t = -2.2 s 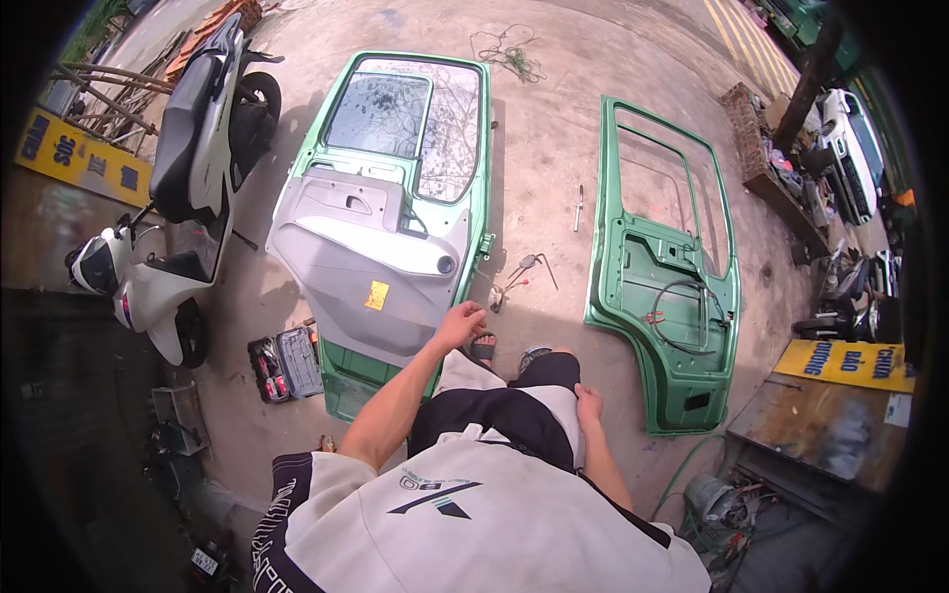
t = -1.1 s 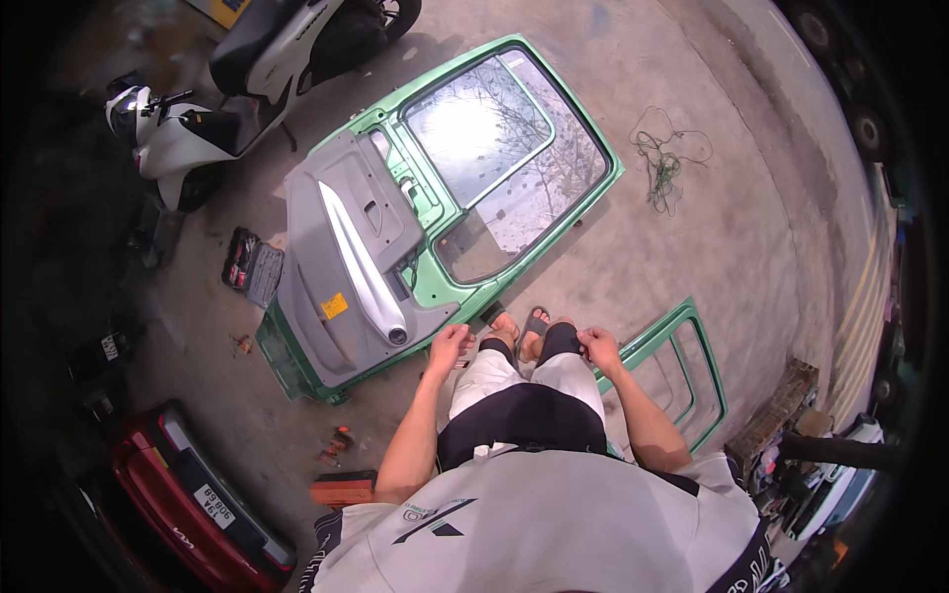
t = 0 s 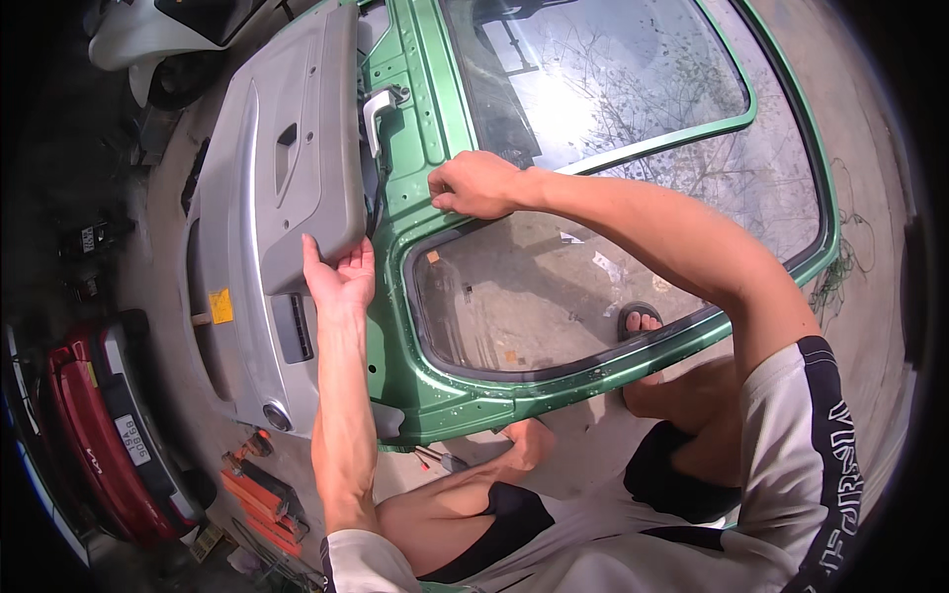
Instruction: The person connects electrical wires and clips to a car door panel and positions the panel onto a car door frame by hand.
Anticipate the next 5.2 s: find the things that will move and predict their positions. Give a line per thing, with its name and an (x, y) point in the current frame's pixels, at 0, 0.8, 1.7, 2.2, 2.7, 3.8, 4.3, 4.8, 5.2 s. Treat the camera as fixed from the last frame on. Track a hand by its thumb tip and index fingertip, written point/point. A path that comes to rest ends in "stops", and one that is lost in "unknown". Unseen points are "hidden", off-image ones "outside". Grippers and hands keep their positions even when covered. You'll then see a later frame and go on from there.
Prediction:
grey door trim panel: (274, 215) (249, 224) (249, 239) (249, 240) stops
black wiring harness with connectors: (377, 193) (332, 197) (385, 119) (381, 183) (419, 125) (449, 119) (415, 103) stops
left hand: (301, 235)/(334, 231) (242, 242)/(280, 223) (253, 232)/(303, 221) (293, 235)/(321, 231) (310, 237)/(335, 237) (381, 156)/(395, 106) (359, 129)/(366, 98) (441, 142)/(443, 131) (450, 133)/(441, 119)
right hand: (441, 205)/(447, 198) (331, 184)/(328, 169) (427, 68)/(430, 79) (400, 152)/(410, 160) (479, 106)/(481, 114) (551, 112)/(526, 97) (471, 124)/(479, 105) (483, 105)/(496, 109) (481, 108)/(488, 113)

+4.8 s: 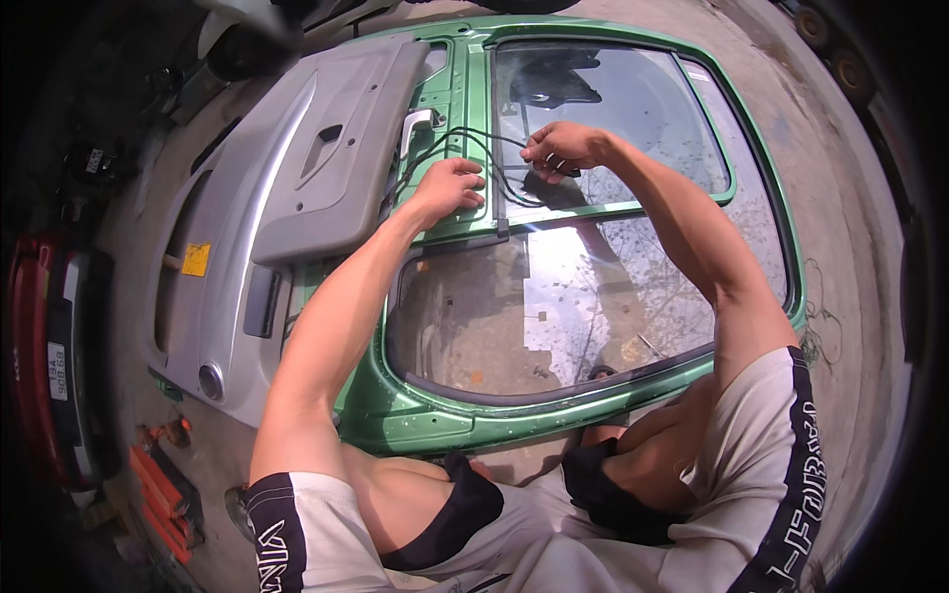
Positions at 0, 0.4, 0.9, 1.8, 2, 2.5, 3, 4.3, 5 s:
black wiring harness with connectors: (472, 136) (472, 135) (474, 138) (460, 127) (461, 127) (458, 128) (458, 130) (449, 132) (445, 133)
left hand: (476, 177)/(478, 171) (486, 171)/(478, 160) (494, 184)/(498, 180) (426, 145)/(429, 137) (427, 143)/(429, 131) (447, 163)/(445, 166) (444, 175)/(444, 179) (424, 183)/(424, 181) (309, 225)/(342, 235)
right hand: (521, 155)/(531, 162) (520, 157)/(521, 166) (518, 162)/(529, 168) (517, 162)/(524, 165) (516, 166)/(523, 168) (515, 184)/(515, 182) (503, 186)/(511, 186) (435, 238)/(433, 219) (389, 208)/(384, 201)

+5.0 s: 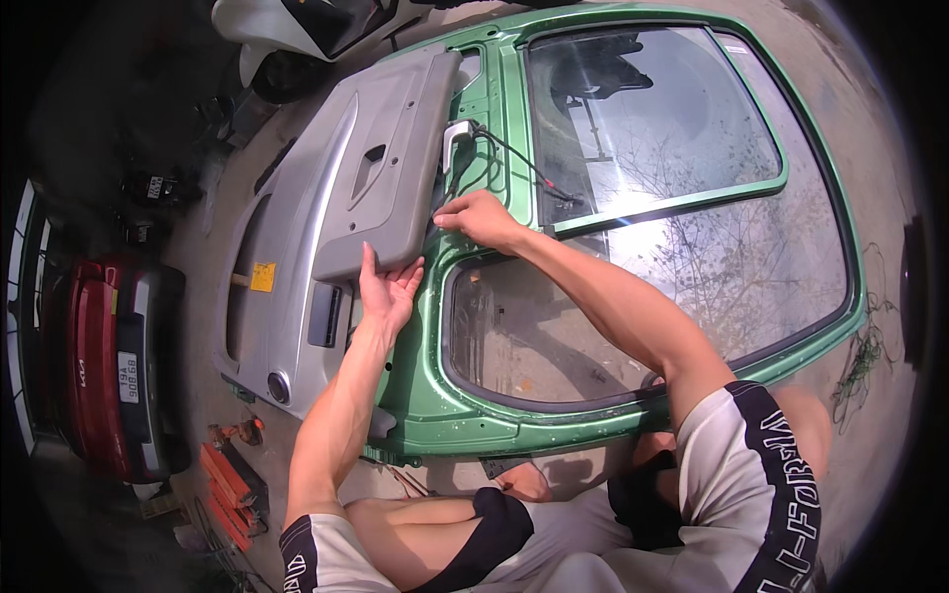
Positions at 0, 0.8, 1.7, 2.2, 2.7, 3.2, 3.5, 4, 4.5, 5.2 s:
grey door trim panel: (334, 222) (286, 225) (328, 149) (334, 145) (333, 143) (338, 141) (339, 142) (334, 143) (337, 142) (329, 143)
black wiring harness with connectors: (486, 142) (488, 150) (495, 151) (545, 209) (562, 216) (564, 217) (554, 211) (542, 200) stops
left hand: (365, 242)/(400, 249) (226, 219)/(253, 220) (247, 111)/(300, 73) (247, 135)/(300, 95) (257, 134)/(316, 94) (262, 132)/(318, 93) (259, 130)/(313, 91) (251, 132)/(299, 91) (246, 136)/(294, 95) (237, 136)/(290, 92)
right hand: (441, 221)/(436, 214) (391, 185)/(392, 166) (404, 76)/(399, 78) (413, 66)/(405, 67) (416, 57)/(406, 62) (416, 55)/(409, 58) (408, 68)/(405, 67) (407, 80)/(402, 74) (413, 85)/(408, 80) (423, 84)/(416, 81)

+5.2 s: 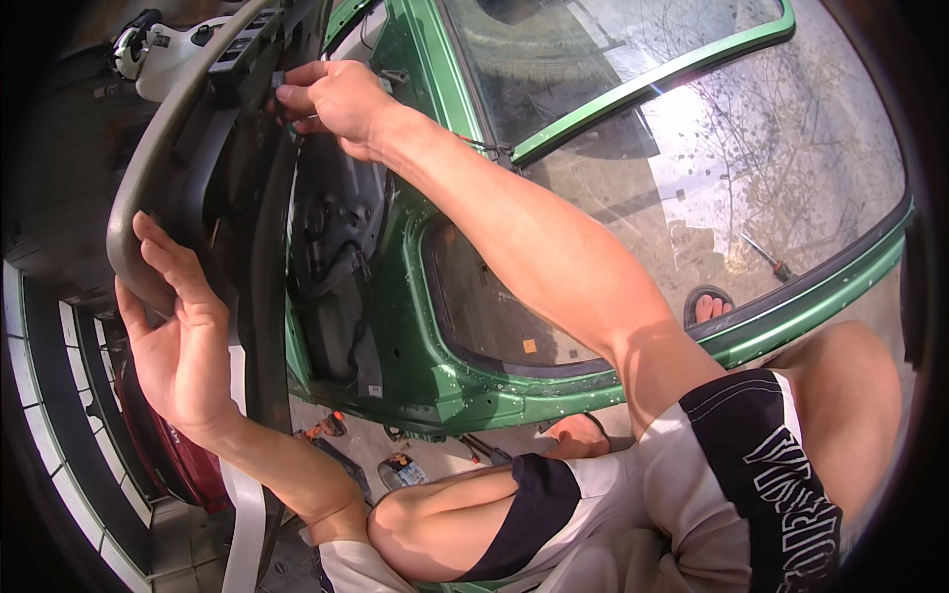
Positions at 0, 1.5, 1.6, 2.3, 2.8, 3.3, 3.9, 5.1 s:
grey door trim panel: (218, 205) (214, 214) (219, 204) (209, 233) (138, 311) (108, 427) (139, 353) (183, 224)
black wiring harness with connectors: (467, 142) (419, 106) (419, 101) (380, 105) (380, 133) stops
left hand: (122, 281)/(133, 224) (156, 268)/(160, 221) (157, 267)/(164, 220) (107, 304)/(112, 256) (90, 440)/(84, 422) (125, 529)/(104, 508) (111, 456)/(96, 423) (349, 210)/(371, 177)
right hand: (279, 92)/(278, 89) (487, 107)/(490, 108) (478, 103)/(478, 98) (389, 122)/(395, 90) (143, 152)/(88, 96) unknown

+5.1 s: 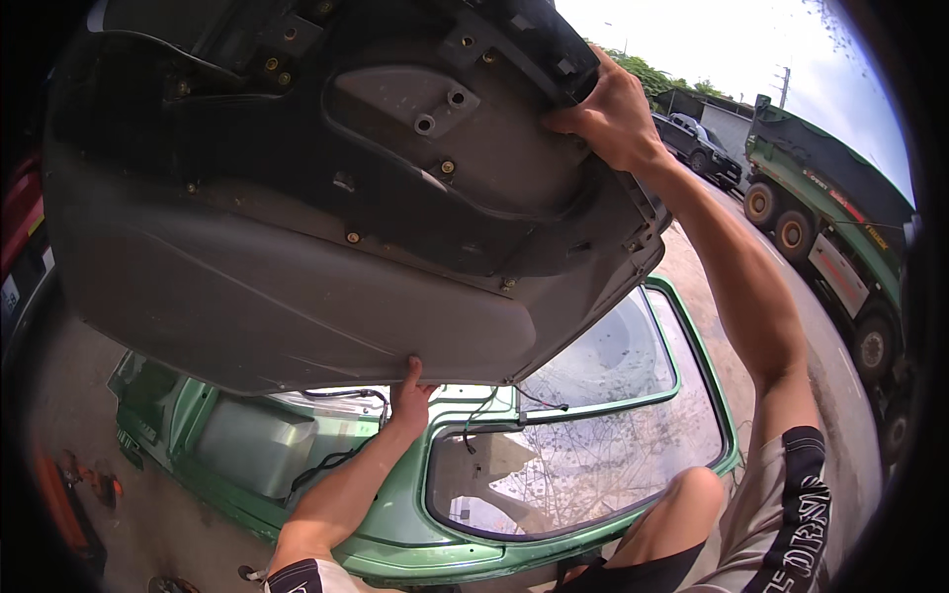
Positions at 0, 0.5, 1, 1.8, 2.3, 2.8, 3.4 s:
grey door trim panel: (348, 200) (444, 142) (471, 239) (353, 341) (237, 341) (428, 213) (317, 213)
left hand: (410, 358)/(416, 350) (89, 295)/(119, 271) unknown
right hand: (554, 120)/(569, 68) (612, 198)/(619, 177) (569, 314)/(559, 296) (527, 400)/(510, 371) (490, 419)/(485, 365) (629, 215)/(642, 174) (567, 95)/(566, 21)

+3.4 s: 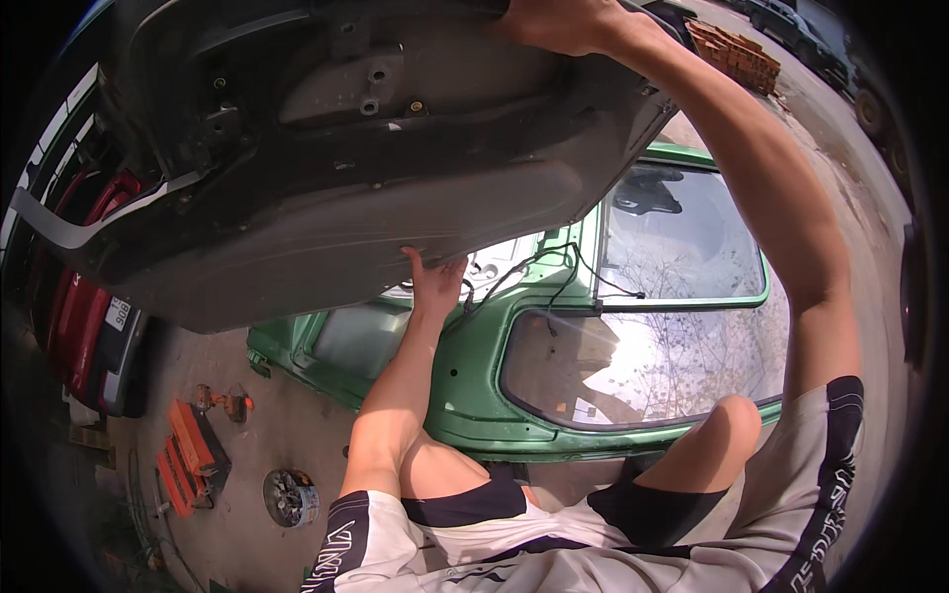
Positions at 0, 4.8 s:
black wiring harness with connectors: (568, 255) (548, 253)
right hand: (500, 9)/outside (560, 333)/(562, 323)

